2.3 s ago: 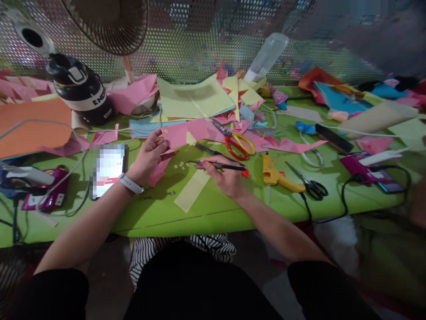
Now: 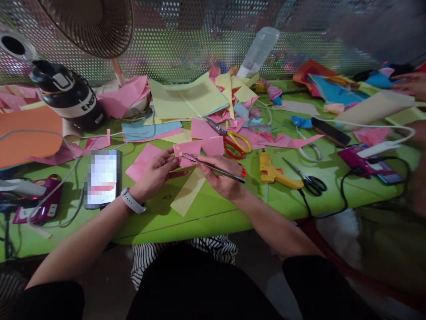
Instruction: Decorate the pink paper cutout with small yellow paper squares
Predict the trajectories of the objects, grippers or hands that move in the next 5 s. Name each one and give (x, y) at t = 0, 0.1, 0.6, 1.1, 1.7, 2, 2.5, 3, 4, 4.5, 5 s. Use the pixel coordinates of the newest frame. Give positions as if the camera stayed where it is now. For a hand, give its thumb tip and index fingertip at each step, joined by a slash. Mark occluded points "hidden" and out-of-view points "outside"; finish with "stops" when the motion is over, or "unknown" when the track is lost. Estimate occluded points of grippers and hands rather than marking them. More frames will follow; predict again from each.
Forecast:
pink paper cutout: (198, 149) (198, 148) (199, 148) (197, 161) (201, 166) (201, 166) (202, 166) (199, 162) (198, 165) (194, 171) (192, 173)
metal tweezers: (214, 168) (217, 170) (218, 169) (226, 158) (225, 151) (224, 151) (225, 151) (225, 153) (213, 156) (208, 163) (206, 165)
left hand: (181, 159)/(183, 150) (181, 159)/(183, 151) (181, 159)/(185, 152) (181, 162)/(185, 151) (182, 165)/(187, 150) (182, 165)/(187, 150) (183, 165)/(187, 149) (182, 164)/(185, 152) (185, 163)/(185, 162) (181, 160)/(181, 168) (181, 159)/(175, 177)
right hand: (198, 166)/(192, 161) (199, 166)/(193, 161) (201, 166)/(195, 163) (209, 159)/(207, 154) (210, 154)/(210, 151) (210, 153)/(210, 151) (211, 151)/(209, 149) (210, 154)/(208, 151) (198, 158)/(195, 149) (192, 165)/(186, 163) (193, 165)/(186, 164)

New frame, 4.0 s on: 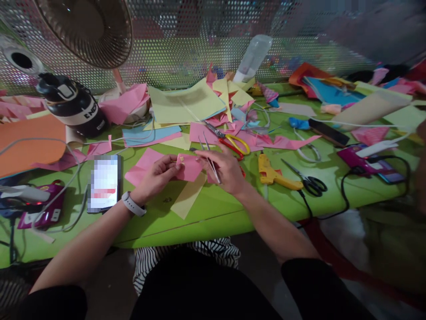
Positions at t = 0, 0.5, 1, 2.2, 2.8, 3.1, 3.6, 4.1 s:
pink paper cutout: (196, 168) (192, 174) (191, 176) (189, 155) (189, 148) (192, 157) (197, 159) (195, 164)
metal tweezers: (210, 159) (205, 167) (202, 170) (220, 162) (216, 185) (222, 204) stops
left hand: (184, 166)/(184, 165) (179, 164)/(180, 172) (180, 162)/(174, 180) (172, 156)/(168, 161) (169, 156)/(168, 153) (177, 162)/(178, 148) (182, 168)/(181, 142) (185, 173)/(183, 147)
right hand: (197, 161)/(193, 153) (190, 168)/(185, 167) (191, 169)/(184, 168) (219, 156)/(206, 135) (225, 180)/(208, 180) (196, 165)/(191, 165) (185, 161)/(183, 155) (186, 159)/(182, 151)

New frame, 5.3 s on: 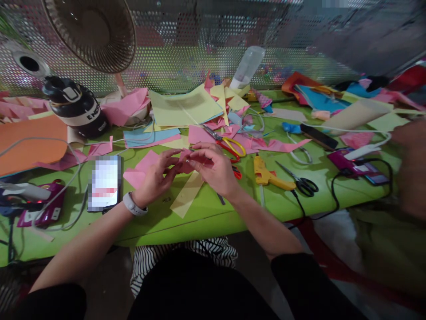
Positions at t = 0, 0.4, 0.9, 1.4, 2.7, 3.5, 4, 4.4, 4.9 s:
pink paper cutout: (193, 161) (194, 160) (192, 172) (194, 176) (183, 145) (187, 148) (185, 144) (186, 144) (191, 147)
yellow hot glue gun: (266, 176) (266, 176) (266, 176) (266, 176) (266, 176) hidden hidden (187, 166) (183, 172)
left hand: (179, 168)/(182, 155) (178, 170)/(182, 156) (185, 170)/(176, 151) (186, 169)/(179, 153) (164, 148)/(163, 148) (168, 153)/(171, 147) (167, 155)/(172, 148) (169, 156)/(174, 149) (169, 155)/(174, 151)
right hand: (189, 160)/(188, 158) (188, 161)/(190, 160) (187, 162)/(187, 157) (187, 164)/(186, 163) (258, 178)/(246, 172) unknown

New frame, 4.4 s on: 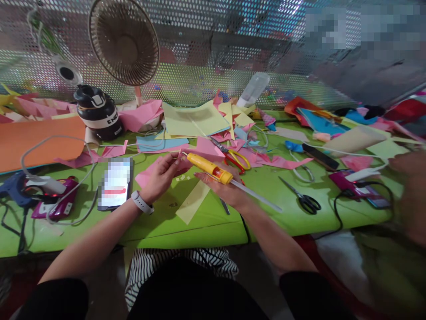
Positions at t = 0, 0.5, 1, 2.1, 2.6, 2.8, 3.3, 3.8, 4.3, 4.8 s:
metal tweezers: (224, 205) (224, 205) (224, 205) (224, 205) (230, 195) (251, 184) (232, 193) (242, 194) (236, 202) (219, 207)
yellow hot glue gun: (210, 168) (204, 174) (200, 177) (262, 186) (263, 190) stops
left hand: (183, 161)/(186, 155) (182, 160)/(186, 158) (183, 161)/(186, 158) (175, 152)/(175, 151) (175, 152)/(175, 151) (176, 154)/(176, 152) stops
right hand: (195, 174)/(208, 180) (198, 175)/(208, 180) (201, 179)/(204, 179) (259, 187)/(250, 180) (229, 188)/(227, 192) (235, 189)/(236, 187) (220, 198)/(223, 196) (224, 195)/(224, 198) (216, 201)/(213, 199) (203, 208)/(198, 203)

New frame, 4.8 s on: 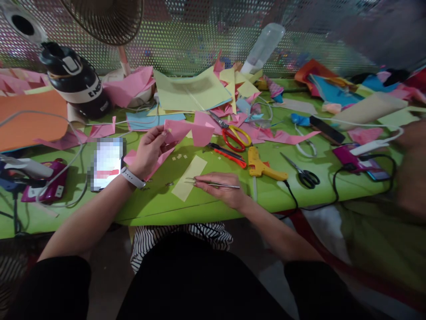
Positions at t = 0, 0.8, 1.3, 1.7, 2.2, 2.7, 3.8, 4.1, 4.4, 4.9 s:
pink paper cutout: (188, 132) (192, 132) (194, 140) (194, 141) (193, 143) (193, 140) (193, 142) (194, 142) (197, 146) (203, 152)
metal tweezers: (214, 184) (227, 159) (219, 131) (219, 131) (217, 133) (217, 134) (219, 135) (219, 135) (226, 132) (225, 108)
small yellow paper square: (185, 156) (189, 165) (180, 134) (181, 134) (180, 138) (179, 138) (181, 140) (180, 140) (183, 140) (185, 138)
left hand: (169, 132)/(170, 130) (172, 134)/(175, 131) (178, 138)/(181, 136) (179, 140)/(182, 137) (176, 140)/(179, 140) (178, 138)/(180, 139) (180, 140)/(181, 143) (180, 140)/(183, 141) (178, 139)/(181, 140) (180, 141)/(184, 142)
right hand: (198, 186)/(193, 182) (210, 155)/(207, 159) (205, 119)/(204, 124) (206, 121)/(205, 126) (203, 124)/(202, 129) (202, 128)/(204, 130) (205, 126)/(207, 130) (206, 127)/(206, 129) (210, 124)/(211, 125) (202, 108)/(206, 103)

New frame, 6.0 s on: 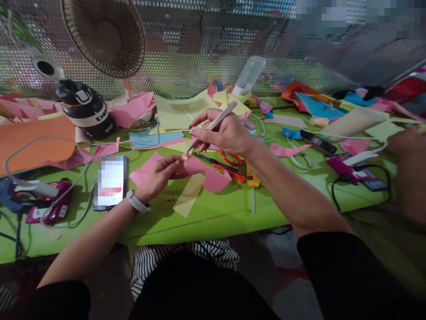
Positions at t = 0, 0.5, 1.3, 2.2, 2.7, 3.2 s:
pink paper cutout: (204, 170) (204, 172) (197, 169) (195, 165) (183, 141) (184, 140)
metal tweezers: (212, 126) (211, 127) (207, 157) (208, 153) (219, 168) (214, 180)
small yellow paper square: (184, 157) (184, 158) (181, 157) (178, 157) (163, 142) (165, 142)
left hand: (182, 162)/(188, 160) (184, 162)/(188, 165) (180, 160)/(182, 160) (174, 150)/(179, 154) (170, 149)/(167, 151) (171, 149)/(169, 150)
right hand: (189, 136)/(192, 130) (187, 140)/(189, 132) (190, 161)/(189, 161) (189, 156)/(187, 156) (213, 165)/(200, 162) (269, 190)/(259, 172)

